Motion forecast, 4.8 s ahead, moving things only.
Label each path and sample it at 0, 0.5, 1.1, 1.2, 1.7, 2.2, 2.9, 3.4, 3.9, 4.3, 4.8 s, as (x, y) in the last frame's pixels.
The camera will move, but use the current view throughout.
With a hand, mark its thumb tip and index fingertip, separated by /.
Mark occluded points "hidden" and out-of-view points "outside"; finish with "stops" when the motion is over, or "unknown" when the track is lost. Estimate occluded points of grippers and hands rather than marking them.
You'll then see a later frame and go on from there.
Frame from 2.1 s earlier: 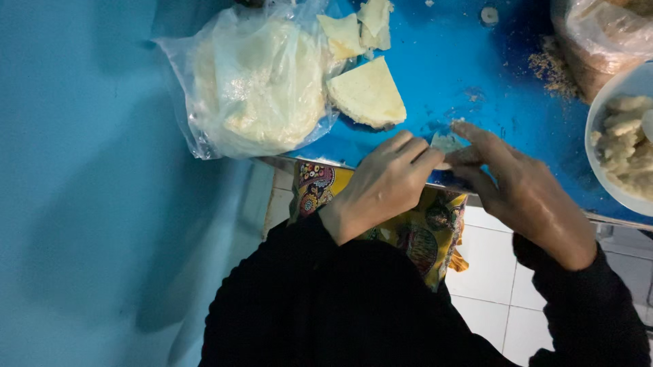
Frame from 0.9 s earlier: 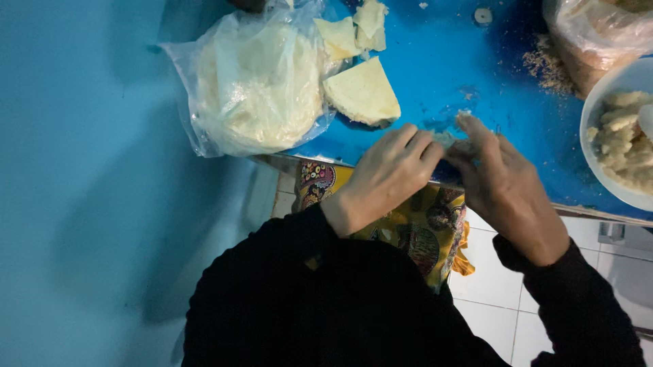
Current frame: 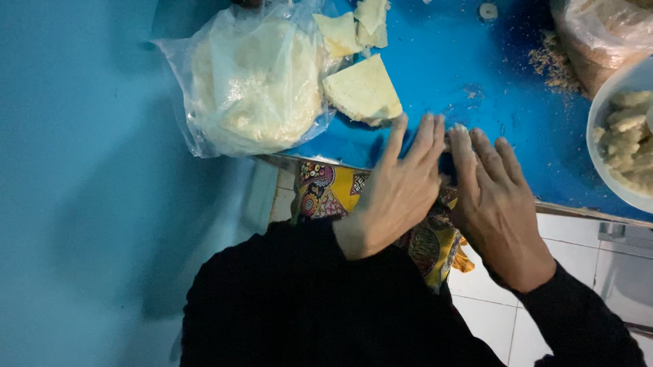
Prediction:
thin triangular pastry wrapper: hidden hidden hidden (365, 84) (393, 72) (437, 138) (444, 153) (442, 150) stops
left hand: (433, 175)/(431, 136) (370, 100)/(379, 57) (343, 97)/(357, 66) (339, 99)/(352, 65) (381, 110)/(380, 91) (416, 157)/(421, 129) (416, 177)/(427, 167) stops
right hand: (466, 182)/(459, 131) (459, 150)/(472, 86) (368, 107)/(367, 28) (369, 96)/(374, 19) (426, 63)/(429, 25) (462, 165)/(462, 111) (470, 151)/(429, 132) (519, 149)/(504, 108) (607, 205)/(611, 176) (569, 181)/(565, 163) (477, 135)/(454, 105)

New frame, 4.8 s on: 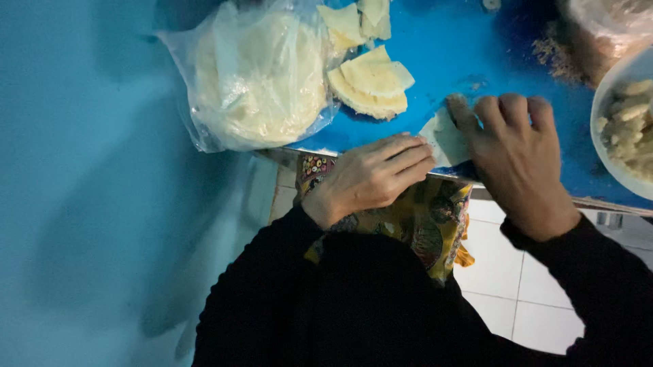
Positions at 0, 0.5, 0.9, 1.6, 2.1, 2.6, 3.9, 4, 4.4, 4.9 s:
left hand: (421, 174)/(430, 160) (417, 170)/(431, 159) (419, 176)/(429, 161) (406, 148)/(407, 135) (417, 151)/(408, 147) (426, 150)/(418, 146) (424, 160)/(439, 142) (426, 160)/(441, 142) (421, 158)/(441, 144) (425, 139)/(435, 128)
right hand: (480, 127)/(457, 97) (481, 117)/(459, 98) (611, 76)/(592, 56) outside (438, 147)/(443, 135) (475, 144)/(485, 131) (476, 134)/(479, 111) (475, 136)/(482, 107) (459, 154)/(467, 119) (450, 140)/(448, 98)

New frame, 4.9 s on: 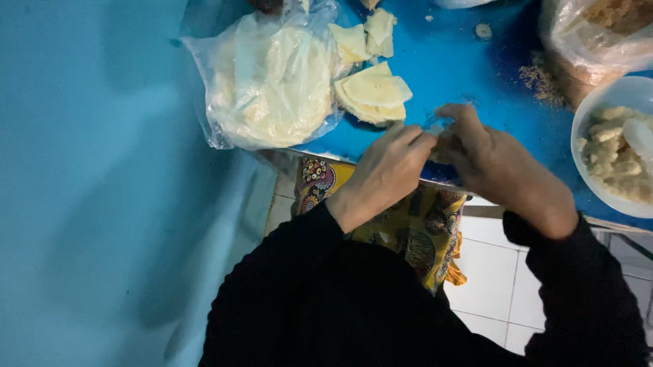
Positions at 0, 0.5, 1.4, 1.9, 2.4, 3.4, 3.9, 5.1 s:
thin triangular pastry wrapper: (441, 145) (438, 145) (436, 149) (437, 136) (437, 123) (526, 9) stops
left hand: (421, 152)/(430, 142) (420, 152)/(428, 148) (429, 149)/(423, 144) (418, 178)/(403, 165) (369, 101)/(373, 59) (404, 135)/(421, 107) (416, 189)/(413, 171) (412, 164)/(424, 152)
right hand: (444, 153)/(443, 114) (447, 154)/(451, 114) (447, 149)/(459, 104) (456, 167)/(451, 130) (453, 136)/(463, 77) (454, 151)/(447, 107) (490, 156)/(468, 129) (582, 211)/(593, 189)

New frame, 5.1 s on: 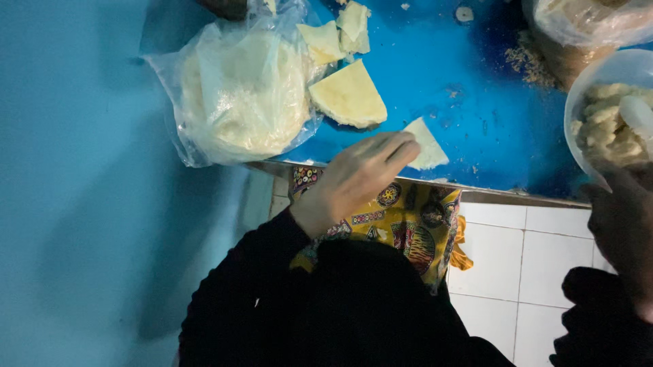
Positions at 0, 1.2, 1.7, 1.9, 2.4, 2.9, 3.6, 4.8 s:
thin triangular pastry wrapper: (424, 146) (427, 152) (427, 153) (425, 153) (427, 152) (425, 151) (423, 152) (414, 156)
left hand: (402, 160)/(413, 147) (407, 175)/(414, 163) (405, 178)/(413, 165) (407, 176)/(412, 164) (409, 174)/(416, 163) (402, 170)/(411, 163) (402, 172)/(410, 161) (399, 177)/(401, 173)
right hand: (584, 192)/(593, 169) (452, 138)/(432, 138) (452, 158)/(426, 132) (498, 99)/(472, 82) (490, 1)/outside outside outside (413, 151)/(420, 137)

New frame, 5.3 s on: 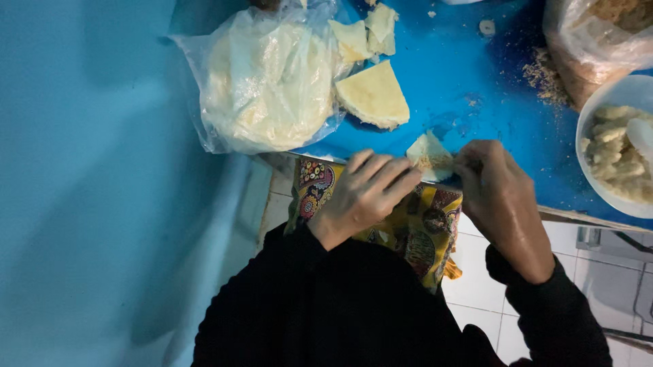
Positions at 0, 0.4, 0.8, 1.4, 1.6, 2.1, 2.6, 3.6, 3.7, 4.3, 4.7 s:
thin triangular pastry wrapper: (431, 158) (431, 156) (429, 152) (427, 144) (429, 144) (430, 140) (429, 127) hidden hidden hidden hidden
thin triangular pastry wrapper: hidden hidden hidden hidden hidden hidden hidden (389, 92) (390, 86) (492, 77) (442, 156)
left hand: (407, 180)/(417, 171) (408, 187)/(422, 170) (418, 170)/(421, 162) (415, 169)/(420, 159) (420, 150)/(416, 146) (407, 162)/(412, 150) (429, 145)/(415, 98) (377, 104)/(381, 86) (392, 120)/(394, 106) (399, 122)/(397, 99) (419, 190)/(429, 166)
right hand: (457, 164)/(472, 153) (458, 169)/(470, 147) (436, 185)/(444, 156) (444, 168)/(443, 147) (435, 149)/(443, 123) (441, 157)/(443, 133) (455, 143)/(450, 93) (403, 89)/(409, 47) (403, 88)/(411, 47) (495, 111)/(507, 70) (487, 153)/(462, 126)

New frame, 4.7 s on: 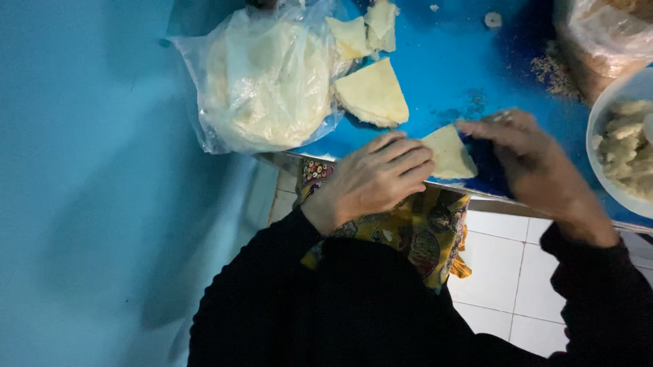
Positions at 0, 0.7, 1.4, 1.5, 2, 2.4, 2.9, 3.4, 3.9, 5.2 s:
left hand: (423, 189)/(433, 164) (427, 190)/(431, 169) (426, 191)/(432, 168) (427, 190)/(433, 169) (427, 189)/(434, 168) (424, 188)/(435, 165) (421, 185)/(435, 164) (418, 160)/(411, 143) (416, 157)/(409, 150) (425, 171)/(438, 161)
right hand: (494, 150)/(467, 123) (515, 141)/(491, 117) (601, 208)/(609, 187) (601, 204)/(609, 183) (456, 175)/(442, 128) (577, 101)/(574, 89) outside (608, 32)/(620, 22) (446, 167)/(439, 155) (445, 189)/(465, 143)

